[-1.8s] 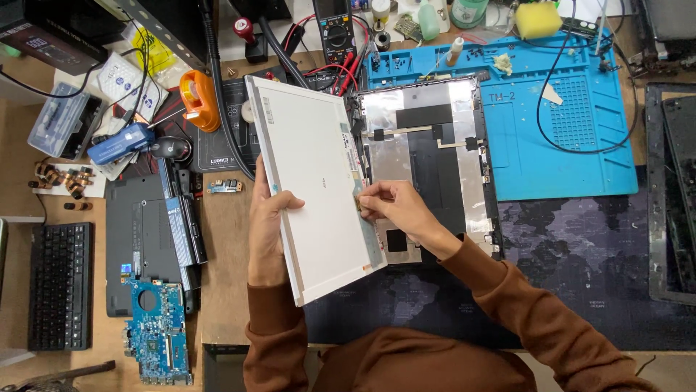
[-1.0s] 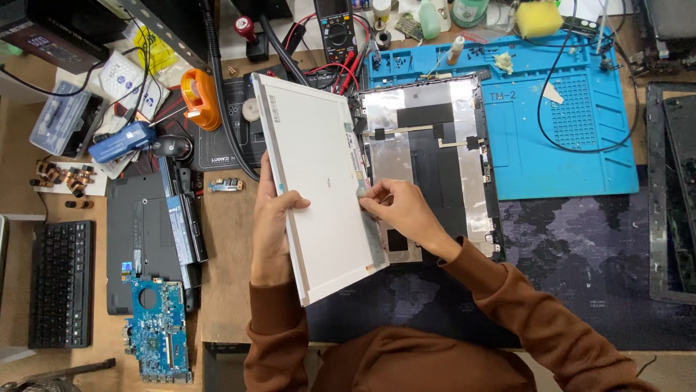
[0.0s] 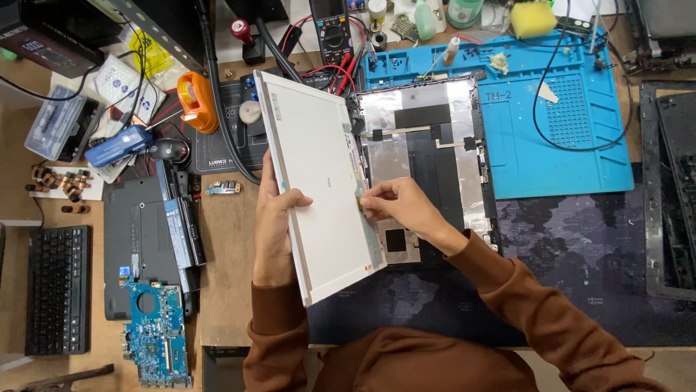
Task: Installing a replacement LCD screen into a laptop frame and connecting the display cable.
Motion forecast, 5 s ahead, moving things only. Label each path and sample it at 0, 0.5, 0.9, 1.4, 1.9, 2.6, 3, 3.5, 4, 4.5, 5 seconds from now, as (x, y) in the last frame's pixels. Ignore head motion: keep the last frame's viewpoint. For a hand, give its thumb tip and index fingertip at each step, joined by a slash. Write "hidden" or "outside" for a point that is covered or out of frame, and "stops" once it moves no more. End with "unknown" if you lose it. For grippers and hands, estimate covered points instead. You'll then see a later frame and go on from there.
LCD screen panel: (320, 186) (318, 186) (318, 186) (319, 183) (364, 165) (425, 164) (437, 168) (433, 169) (429, 169) stops
left hand: (312, 208)/(281, 140) (311, 205)/(280, 140) (308, 205)/(277, 140) (308, 198)/(281, 138) (357, 150)/(345, 106) (363, 179)/(367, 152) (355, 155)/(359, 130) (359, 137)/(354, 131) (369, 183)/(361, 154) (377, 207)/(364, 158) (376, 207)/(365, 159)
right hand: (361, 204)/(360, 200) (364, 226)/(365, 197) (352, 250)/(357, 200) (345, 251)/(354, 195) (403, 168)/(372, 168) (472, 164)/(440, 153) (496, 183)/(474, 167) (490, 187)/(470, 173) (480, 189)/(463, 183) (470, 172)/(474, 152) (472, 175)/(478, 153)

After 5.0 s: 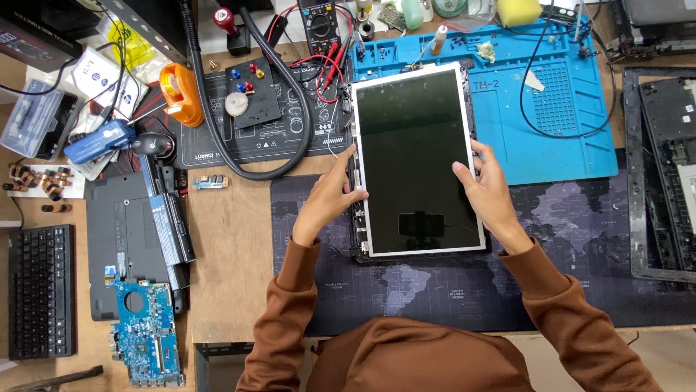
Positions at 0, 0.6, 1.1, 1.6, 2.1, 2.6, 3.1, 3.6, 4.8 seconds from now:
left hand: (366, 197)/(354, 149) (365, 199)/(354, 150) (365, 184)/(356, 148) stops
right hand: (460, 163)/(465, 140) (461, 163)/(470, 148) (475, 150)/(475, 134) (474, 152)/(466, 133) (461, 147)/(467, 130) (462, 149)/(470, 135) (466, 146)/(474, 123) (468, 148)/(474, 128) (457, 158)/(473, 129)

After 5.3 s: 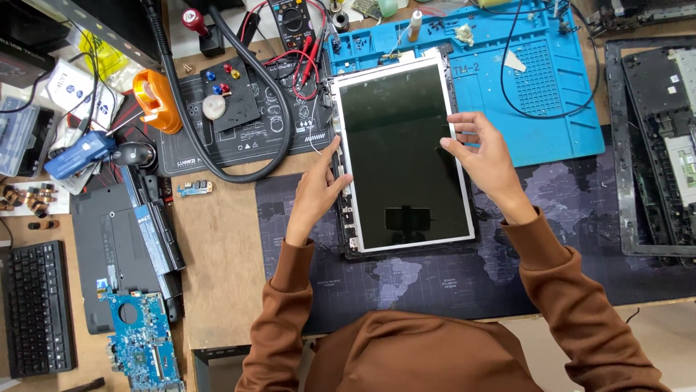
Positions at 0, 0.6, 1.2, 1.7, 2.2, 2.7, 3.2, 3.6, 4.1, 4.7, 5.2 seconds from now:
LCD screen panel: (401, 158) (400, 157) (402, 159) (399, 162) (428, 159) (402, 163) (352, 148) (333, 145) stops
laptop lid frame with foil lining: (400, 160) (400, 160) (400, 160) (399, 163) (424, 162) (400, 168) (352, 152) (334, 148) stops
left hand: (348, 179)/(336, 139) (346, 179)/(338, 140) (346, 179)/(337, 140) (347, 178)/(338, 141) (385, 208)/(359, 176) (389, 232)/(378, 235) (355, 218)/(358, 226) (346, 208)/(349, 217) (369, 204)/(376, 198) (380, 196)/(386, 188) (383, 197)/(387, 190)
right hand: (442, 139)/(452, 117) (435, 147)/(440, 133) (459, 146)/(462, 125) (444, 148)/(468, 127) (464, 124)/(468, 100) (386, 112)/(384, 91) (323, 110)/(316, 88) (320, 112)/(307, 92) (408, 153)/(405, 149) (403, 198)/(403, 186) (406, 195)/(404, 184)

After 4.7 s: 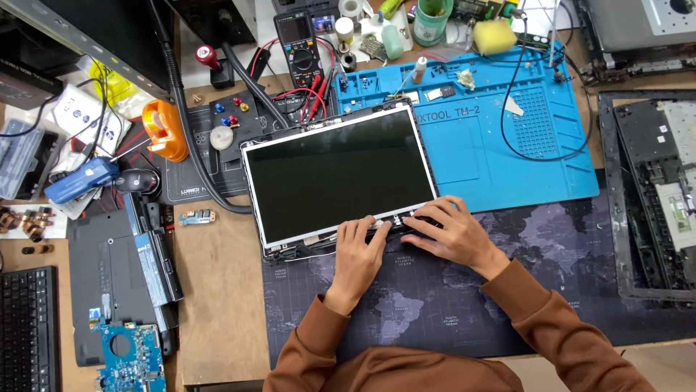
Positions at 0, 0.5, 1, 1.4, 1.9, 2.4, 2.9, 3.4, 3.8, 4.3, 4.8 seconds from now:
right hand: (405, 234)/(405, 222) (408, 232)/(406, 221) (405, 231)/(404, 219) (398, 237)/(393, 222) (397, 238)/(390, 220) (399, 234)/(391, 221) (403, 232)/(400, 220) (406, 229)/(398, 220) (406, 239)/(401, 224) (402, 219)/(402, 216) (401, 217)/(401, 215)

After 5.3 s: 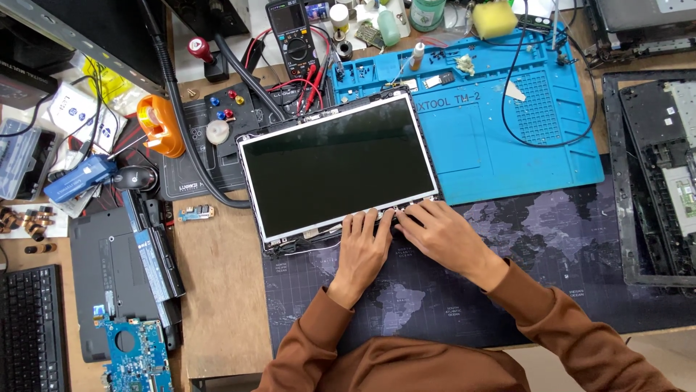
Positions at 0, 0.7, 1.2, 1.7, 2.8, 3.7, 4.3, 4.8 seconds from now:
left hand: (387, 225)/(391, 211) (386, 224)/(389, 211) (385, 225)/(390, 214) (384, 224)/(389, 212) (377, 227)/(382, 217) (377, 226)/(379, 221) (376, 227)/(382, 217) (375, 225)/(377, 219)
right hand: (402, 227)/(402, 221) (400, 225)/(400, 217) (402, 224)/(399, 216) (399, 228)/(398, 215) (398, 227)/(395, 213) (402, 230)/(393, 212) (402, 230)/(399, 215) (396, 230)/(391, 211)

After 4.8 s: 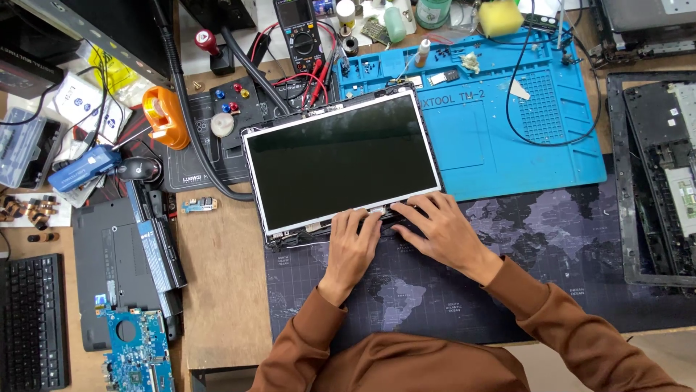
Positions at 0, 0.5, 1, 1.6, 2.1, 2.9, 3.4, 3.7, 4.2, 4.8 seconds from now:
LCD screen panel: (341, 163) (341, 163) (341, 163) (341, 163) (341, 163) (343, 166) (364, 155) (407, 135) (413, 118) (409, 121)
laptop lid frame with foil lining: (343, 167) (343, 167) (343, 167) (343, 167) (343, 167) (344, 169) (365, 159) (408, 139) (414, 123) (410, 126)
thin white antenna wire: (313, 243) (313, 243) (313, 243) (313, 243) (313, 243) (313, 243) (313, 243) (313, 243) (405, 235) (423, 290)
left hand: (377, 221)/(379, 214) (378, 221)/(378, 217) (378, 224)/(384, 214) (379, 221)/(386, 204) (380, 215)/(379, 201) (264, 198)/(257, 184) (270, 192)/(267, 181) (299, 174)/(297, 161) (304, 160)/(300, 147) (306, 154)/(300, 143)
right hand: (398, 225)/(394, 207) (394, 224)/(389, 210) (402, 225)/(398, 209) (433, 198)/(421, 186) (449, 177)/(438, 164) (439, 161)/(438, 144) (471, 155)/(459, 139) (580, 175)/(489, 153) (428, 251)/(410, 227) (412, 291)/(412, 312)

